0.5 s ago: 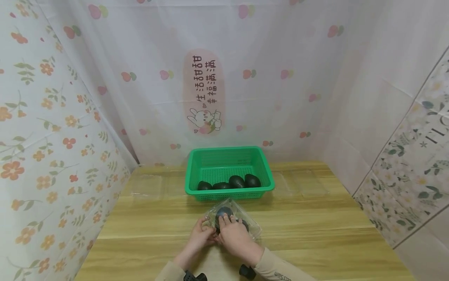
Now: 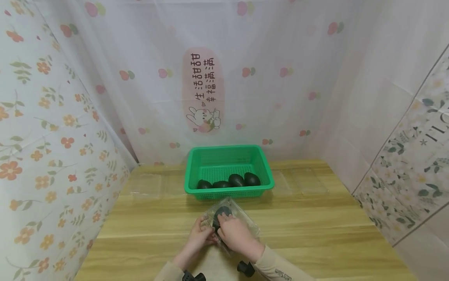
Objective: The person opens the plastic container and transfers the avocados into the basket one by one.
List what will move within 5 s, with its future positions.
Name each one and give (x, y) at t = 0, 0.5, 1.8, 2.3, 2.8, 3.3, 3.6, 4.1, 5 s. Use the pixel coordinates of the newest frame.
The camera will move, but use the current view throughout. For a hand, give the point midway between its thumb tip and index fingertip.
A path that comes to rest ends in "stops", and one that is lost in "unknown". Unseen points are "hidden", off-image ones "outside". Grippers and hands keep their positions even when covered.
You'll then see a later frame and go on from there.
left hand: (213, 224) (212, 223) (210, 223) (207, 221) (205, 219) (205, 219) (203, 219) stops
right hand: (222, 223) (222, 222) (226, 210) (228, 209) (232, 207) (236, 207) (242, 206) (258, 205) (274, 222)

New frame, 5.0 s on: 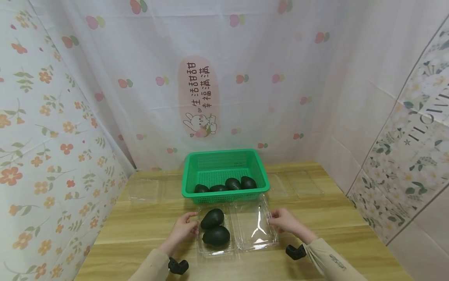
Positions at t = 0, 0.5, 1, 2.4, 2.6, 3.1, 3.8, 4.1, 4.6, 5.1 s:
right hand: (270, 223) (270, 228) (266, 227) (269, 225) (268, 225) (258, 217) (224, 225) (216, 228) (211, 233) (210, 235)

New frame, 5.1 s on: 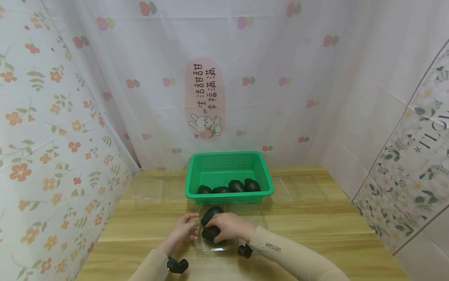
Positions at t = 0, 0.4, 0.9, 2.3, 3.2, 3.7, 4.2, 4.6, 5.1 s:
dark green avocado: (215, 234) (214, 237) (214, 237) (214, 236) (216, 228) (219, 222) (222, 214) (224, 209) (224, 205)
right hand: (212, 236) (210, 240) (211, 240) (211, 238) (214, 231) (217, 224) (220, 217) (221, 212) (221, 207)

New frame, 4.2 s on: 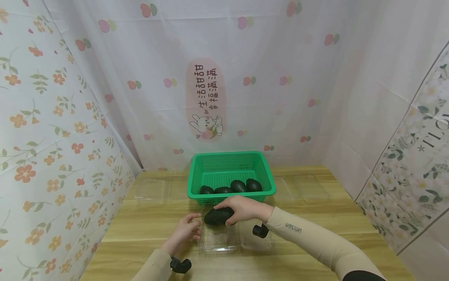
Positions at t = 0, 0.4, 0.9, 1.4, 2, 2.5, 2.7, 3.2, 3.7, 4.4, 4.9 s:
dark green avocado: (224, 215) (226, 210) (226, 205) (223, 201) (222, 194) (222, 188) (222, 186) (222, 181) (223, 176) (222, 171) (223, 171)
right hand: (222, 217) (223, 212) (223, 208) (221, 203) (220, 197) (219, 191) (219, 188) (220, 183) (220, 178) (220, 173) (220, 172)

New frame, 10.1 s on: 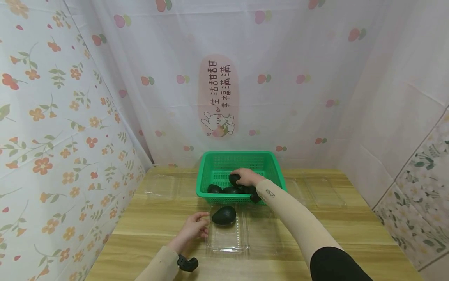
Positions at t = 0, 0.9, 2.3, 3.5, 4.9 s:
right hand: (235, 178) (235, 182) (226, 191) (221, 220) (223, 226)

